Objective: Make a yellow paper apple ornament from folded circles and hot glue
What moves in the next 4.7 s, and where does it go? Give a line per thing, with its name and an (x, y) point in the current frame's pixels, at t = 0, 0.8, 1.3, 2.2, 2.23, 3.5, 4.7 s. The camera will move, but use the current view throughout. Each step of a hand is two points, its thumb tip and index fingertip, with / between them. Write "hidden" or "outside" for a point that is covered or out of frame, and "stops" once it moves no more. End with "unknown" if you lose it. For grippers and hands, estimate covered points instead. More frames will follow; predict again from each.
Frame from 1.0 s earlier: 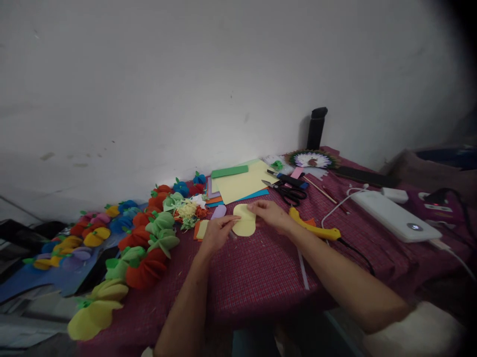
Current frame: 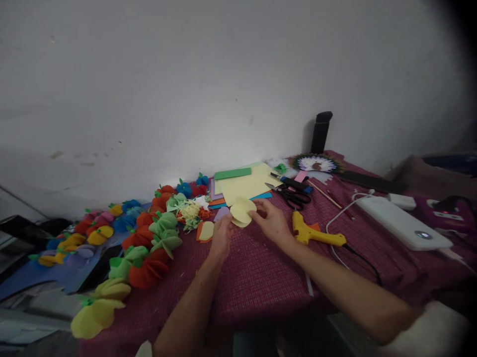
right hand: (253, 212)/(252, 202) (245, 218)/(245, 206) (246, 223)/(246, 204) (244, 225)/(244, 207) (243, 226)/(244, 207) (245, 222)/(245, 204) (249, 217)/(249, 200)

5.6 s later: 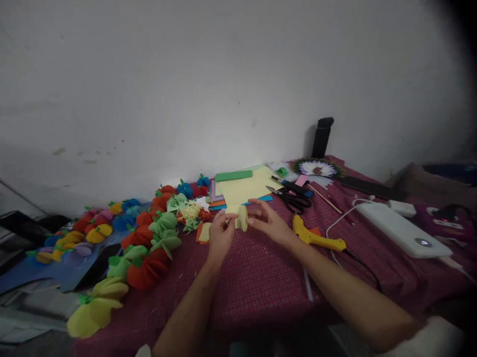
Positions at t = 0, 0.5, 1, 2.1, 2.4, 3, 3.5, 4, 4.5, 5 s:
left hand: (234, 220)/(237, 217) (243, 222)/(243, 221) (246, 223)/(243, 223) (240, 221)/(240, 221) (241, 221)/(240, 220) (243, 223)/(243, 225) (244, 223)/(244, 224) (244, 222)/(244, 225) (245, 222)/(245, 225) (245, 224)/(246, 228)
right hand: (249, 220)/(249, 203) (245, 230)/(247, 204) (245, 233)/(246, 204) (246, 226)/(246, 206) (248, 225)/(245, 207) stops

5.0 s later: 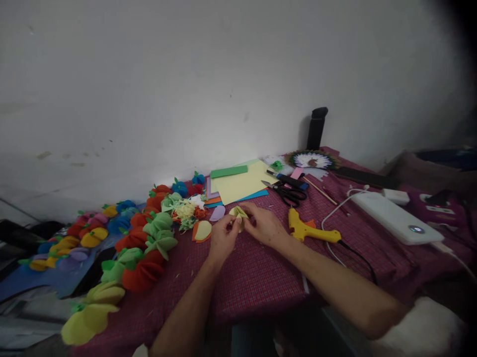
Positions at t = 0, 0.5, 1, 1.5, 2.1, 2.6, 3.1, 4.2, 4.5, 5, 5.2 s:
left hand: (239, 220)/(241, 225) (239, 222)/(240, 225) (239, 224)/(239, 220) (239, 223)/(239, 229) (240, 223)/(239, 228) (239, 222)/(240, 226) (235, 219)/(235, 224) (234, 221)/(234, 209) (233, 220)/(238, 214) (236, 222)/(242, 216) (234, 219)/(238, 216)
right hand: (244, 220)/(239, 207) (244, 219)/(239, 211) (244, 220)/(239, 219) (243, 221)/(239, 221) (243, 220)/(242, 222) (243, 222)/(242, 223) (244, 220)/(244, 221) (248, 214)/(245, 214) (248, 213)/(245, 212) (249, 211)/(245, 209) (246, 218)/(239, 218)

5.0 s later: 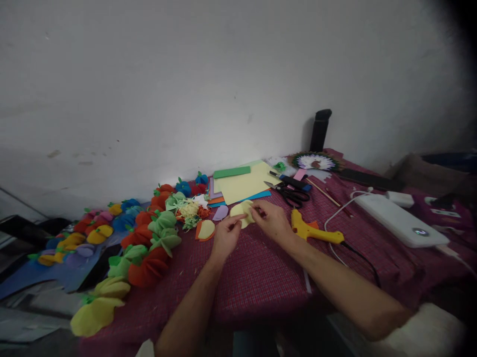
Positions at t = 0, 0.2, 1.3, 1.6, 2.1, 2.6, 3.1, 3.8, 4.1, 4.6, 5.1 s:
left hand: (240, 222)/(246, 216) (237, 218)/(241, 216) (235, 218)/(233, 214) (236, 220)/(242, 215) (240, 218)/(241, 216) (237, 217)/(241, 216) (234, 218)/(234, 227) (237, 221)/(241, 214) (237, 222)/(240, 213) stops
right hand: (253, 211)/(249, 209) (249, 217)/(242, 217) (253, 211)/(248, 204) (252, 211)/(250, 203) (246, 219)/(244, 207) (246, 223)/(243, 208) (253, 216)/(249, 201) (253, 214)/(251, 203) (256, 217)/(249, 208) (256, 214)/(248, 212) (253, 215)/(247, 213)

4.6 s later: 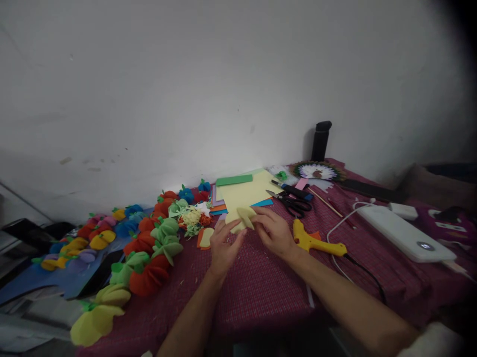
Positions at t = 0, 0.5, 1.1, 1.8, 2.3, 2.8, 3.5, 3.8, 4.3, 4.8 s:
left hand: (243, 232)/(241, 221) (240, 229)/(239, 221) (237, 229)/(238, 226) (229, 221)/(236, 222) (232, 222)/(237, 219) (232, 222)/(237, 219) (231, 221)/(237, 222) (240, 225)/(240, 224) stops
right hand: (258, 224)/(250, 221) (254, 225)/(248, 222) (251, 230)/(244, 230) (251, 232)/(239, 227) (253, 230)/(240, 224) (253, 229)/(240, 224) (250, 230)/(240, 221) (251, 227)/(242, 218) stops

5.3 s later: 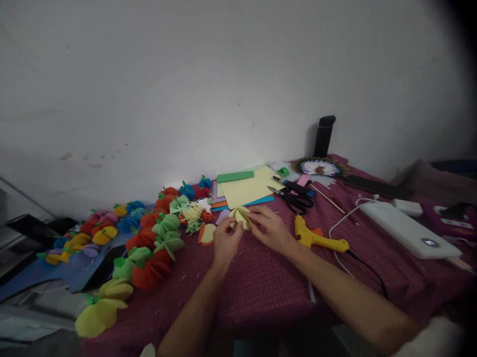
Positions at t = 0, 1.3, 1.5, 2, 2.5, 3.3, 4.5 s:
left hand: (241, 223)/(242, 221) (244, 223)/(240, 214) (242, 222)/(237, 210) (238, 222)/(236, 214) (244, 226)/(246, 220) (239, 220)/(236, 214) (240, 222)/(242, 218)
right hand: (252, 224)/(243, 215) (254, 213)/(255, 214) (252, 215)/(255, 216) (250, 219)/(252, 217) (256, 216)/(255, 215) (250, 221)/(256, 214) (253, 220)/(249, 219)

